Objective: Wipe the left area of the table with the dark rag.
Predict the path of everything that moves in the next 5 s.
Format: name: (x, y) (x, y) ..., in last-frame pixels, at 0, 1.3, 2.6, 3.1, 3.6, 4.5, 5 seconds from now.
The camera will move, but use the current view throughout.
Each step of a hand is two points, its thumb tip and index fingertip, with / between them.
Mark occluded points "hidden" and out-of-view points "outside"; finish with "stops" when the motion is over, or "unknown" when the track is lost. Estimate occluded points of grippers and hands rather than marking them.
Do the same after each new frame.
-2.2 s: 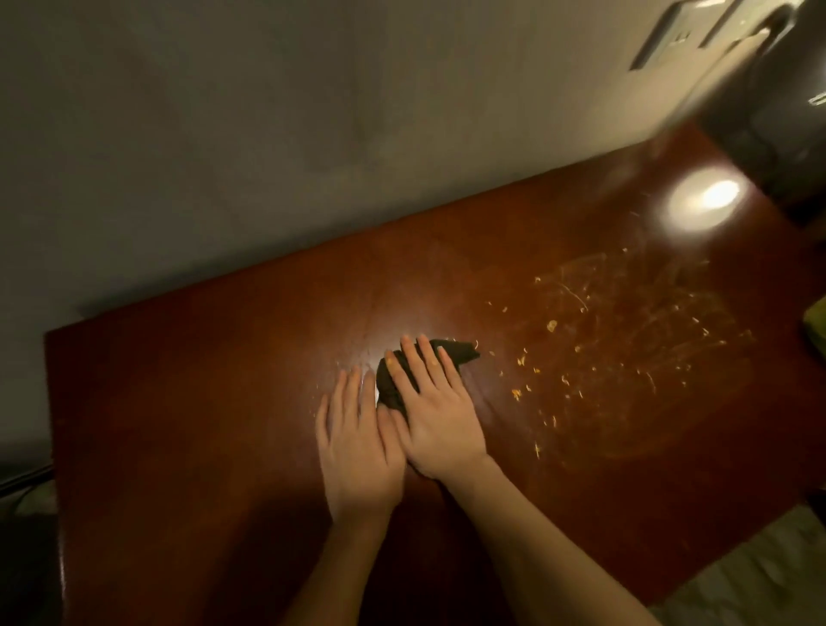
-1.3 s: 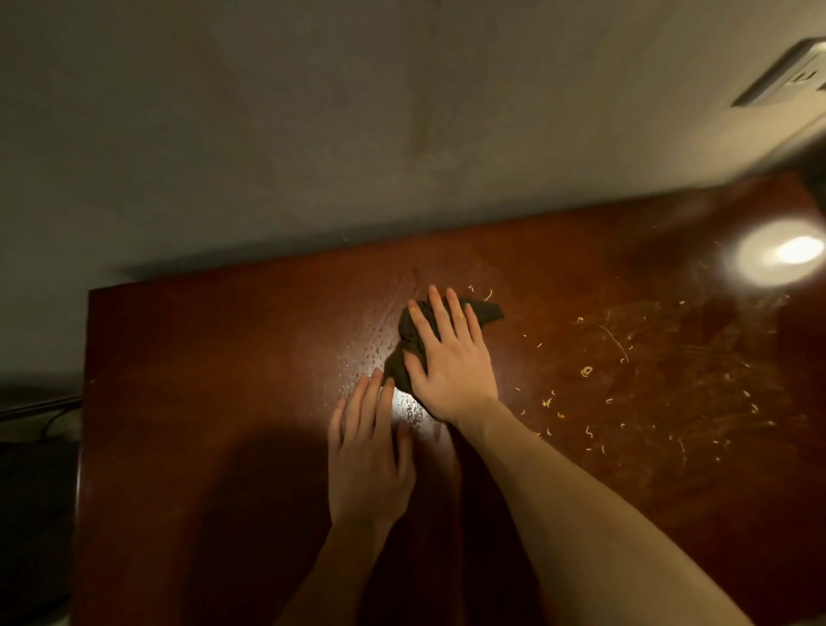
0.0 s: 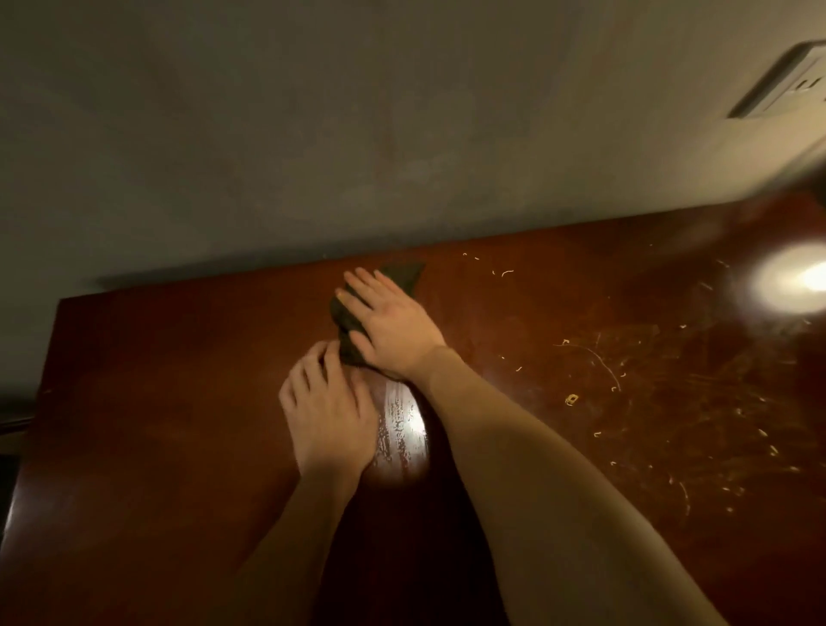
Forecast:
dark rag: (372, 307) (472, 374) (391, 504) (323, 605) outside outside outside
left hand: (349, 374)/(330, 348) (363, 380)/(336, 338) (305, 431)/(299, 377) (222, 570)/(221, 507) (206, 573)/(215, 514) (433, 600)/(421, 531) outside/(510, 600)
right hand: (351, 329)/(346, 292) (454, 371)/(490, 335) (339, 541)/(334, 476) outside/(252, 577) outside/(367, 600) outside outside

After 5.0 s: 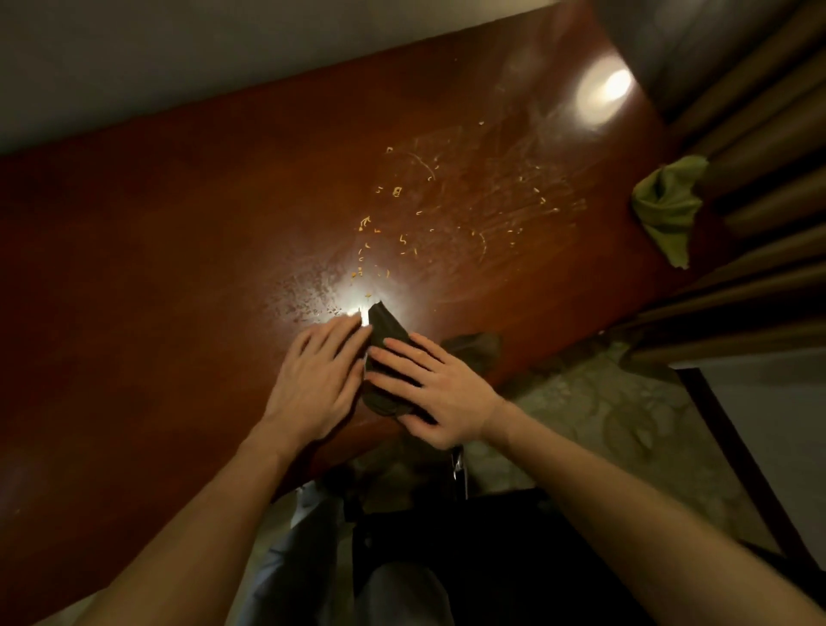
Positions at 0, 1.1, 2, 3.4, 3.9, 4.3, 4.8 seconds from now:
dark rag: (400, 364) (424, 355) (296, 340) (541, 293) (523, 254) (519, 117) (443, 61)
left hand: (361, 360)/(363, 326) (373, 335)/(382, 311) (229, 295)/(189, 264) (317, 222)/(297, 200) (303, 210)/(284, 182) (325, 150)/(314, 129) (325, 145)/(314, 121)
right hand: (401, 410)/(371, 363) (443, 355)/(493, 347) (264, 370)/(277, 322) (525, 294)/(557, 280) (526, 280)/(528, 244) (524, 136)/(521, 99) (445, 64)/(435, 43)

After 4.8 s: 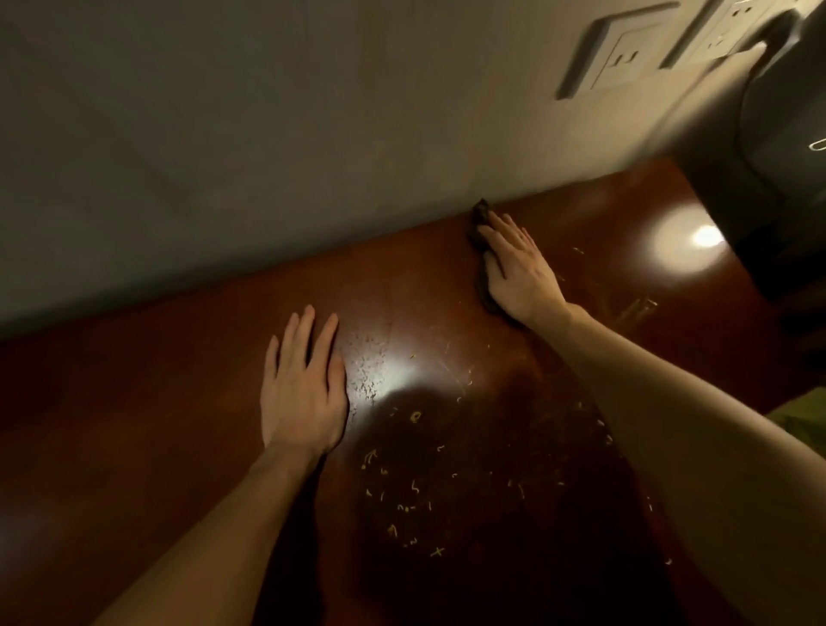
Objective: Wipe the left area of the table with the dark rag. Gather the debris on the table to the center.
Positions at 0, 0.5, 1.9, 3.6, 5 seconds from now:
dark rag: (488, 245) (479, 268) (582, 251) (665, 257) (678, 380)
olive green cloth: (803, 419) (803, 419) (803, 419) (803, 419) (707, 306)
left hand: (332, 354)/(326, 317) (334, 352)/(328, 314) (515, 247)/(512, 221) (521, 247)/(517, 217) (695, 327)/(703, 290)
right hand: (489, 253)/(480, 223) (480, 270)/(473, 242) (592, 279)/(578, 249) (679, 287)/(662, 257) (685, 413)/(676, 368)

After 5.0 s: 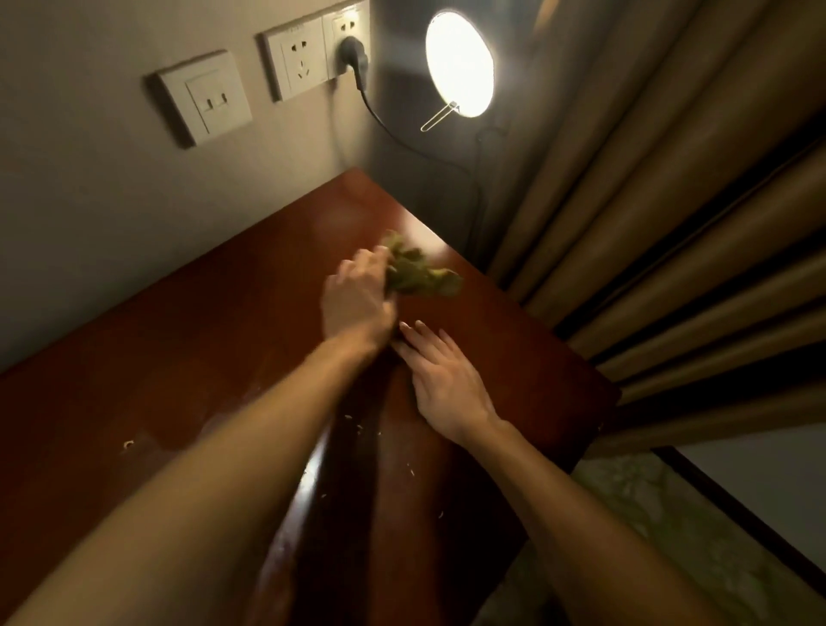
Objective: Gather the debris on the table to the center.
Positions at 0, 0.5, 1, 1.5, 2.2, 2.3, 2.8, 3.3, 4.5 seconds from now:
dark rag: (403, 342) (553, 361) (484, 391) (409, 409) (426, 368) (421, 340) (362, 345) (209, 445) (183, 449)
olive green cloth: (410, 271) (315, 283) (301, 281) stops
yellow debris crumbs: (348, 465) (348, 465) (348, 465) (348, 465) (348, 465) (348, 465) (348, 465) outside (141, 576)
left hand: (388, 293)/(382, 261) (302, 319)/(299, 271) (389, 327)/(400, 287) (377, 329)/(396, 293) (274, 304)/(279, 274) (254, 321)/(265, 287) (183, 329)/(204, 294) (32, 412)/(64, 371) outside
right hand: (419, 368)/(398, 333) (554, 387)/(544, 357) (510, 427)/(487, 385) (431, 452)/(409, 412) (439, 394)/(428, 357) (432, 368)/(424, 332) (380, 372)/(357, 341) (237, 455)/(201, 421) (218, 459)/(169, 438)

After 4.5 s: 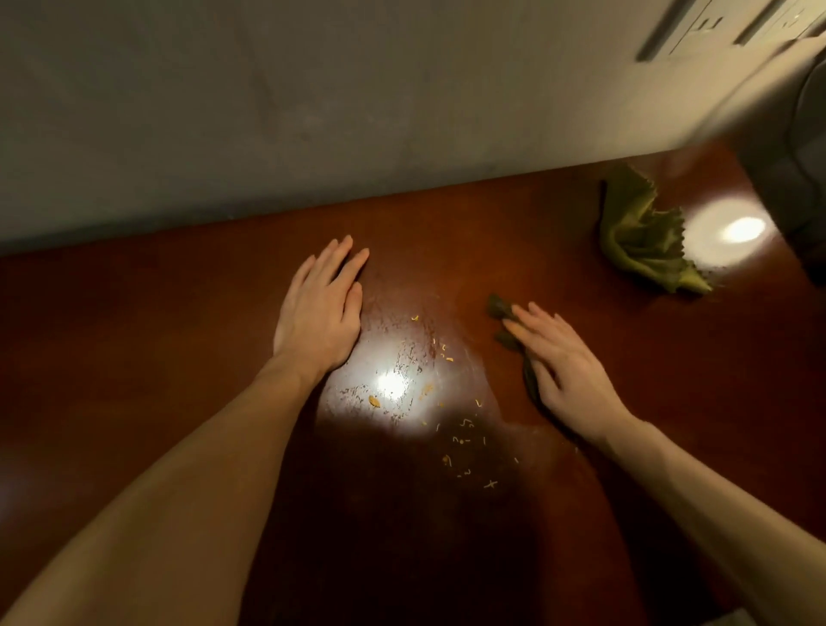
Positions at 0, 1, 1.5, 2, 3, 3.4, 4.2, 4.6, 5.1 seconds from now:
dark rag: (511, 330) (413, 326) (682, 398) (689, 412) (679, 475) (517, 444) (553, 449) (447, 420) (507, 418)
yellow debris crumbs: (441, 407) (431, 424) (416, 408) (416, 408) (416, 408) (445, 419) (419, 400) (411, 403) (403, 415)
left hand: (356, 281)/(361, 246) (357, 284)/(361, 249) (407, 273)/(387, 243) (582, 346)/(574, 315) (582, 364)/(570, 331) (547, 353)/(550, 316) (308, 394)/(297, 344) (309, 400)/(298, 350) (309, 400)/(297, 352)
right hand: (535, 354)/(507, 316) (443, 353)/(411, 320) (693, 441)/(682, 392) (703, 449)/(695, 398) (690, 507)/(692, 459) (524, 464)/(524, 402) (560, 469)/(570, 417) (461, 453)/(456, 389) (509, 447)/(518, 390)

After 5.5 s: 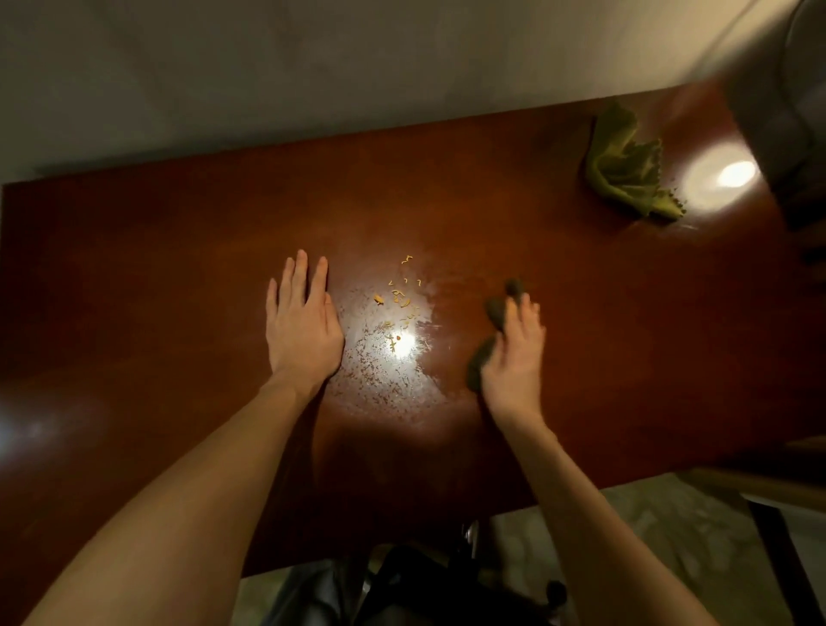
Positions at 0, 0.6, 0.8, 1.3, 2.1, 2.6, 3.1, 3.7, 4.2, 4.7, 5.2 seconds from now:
dark rag: (497, 323) (427, 326) (498, 356) (381, 268) (397, 294) (401, 303) (605, 334) (467, 332) (503, 324) (587, 315) (452, 334)
yellow debris crumbs: (399, 299) (400, 295) (400, 299) (390, 314) (389, 347) (388, 345) (372, 355) stops
left hand: (325, 295)/(316, 258) (325, 296)/(315, 259) (325, 296)/(316, 258) (324, 296)/(315, 258) (326, 297)/(315, 258) (326, 300)/(317, 260) (330, 292)/(322, 255) (408, 280)/(396, 247) (456, 294)/(431, 261) stops
right hand: (507, 342)/(517, 298) (423, 348)/(457, 301) (499, 371)/(525, 339) (412, 284)/(378, 252) (431, 326)/(399, 280) (434, 339)/(396, 298) (615, 366)/(607, 319) (485, 362)/(469, 314) (500, 364)/(499, 315) (604, 347)/(590, 304) (461, 369)/(449, 318)

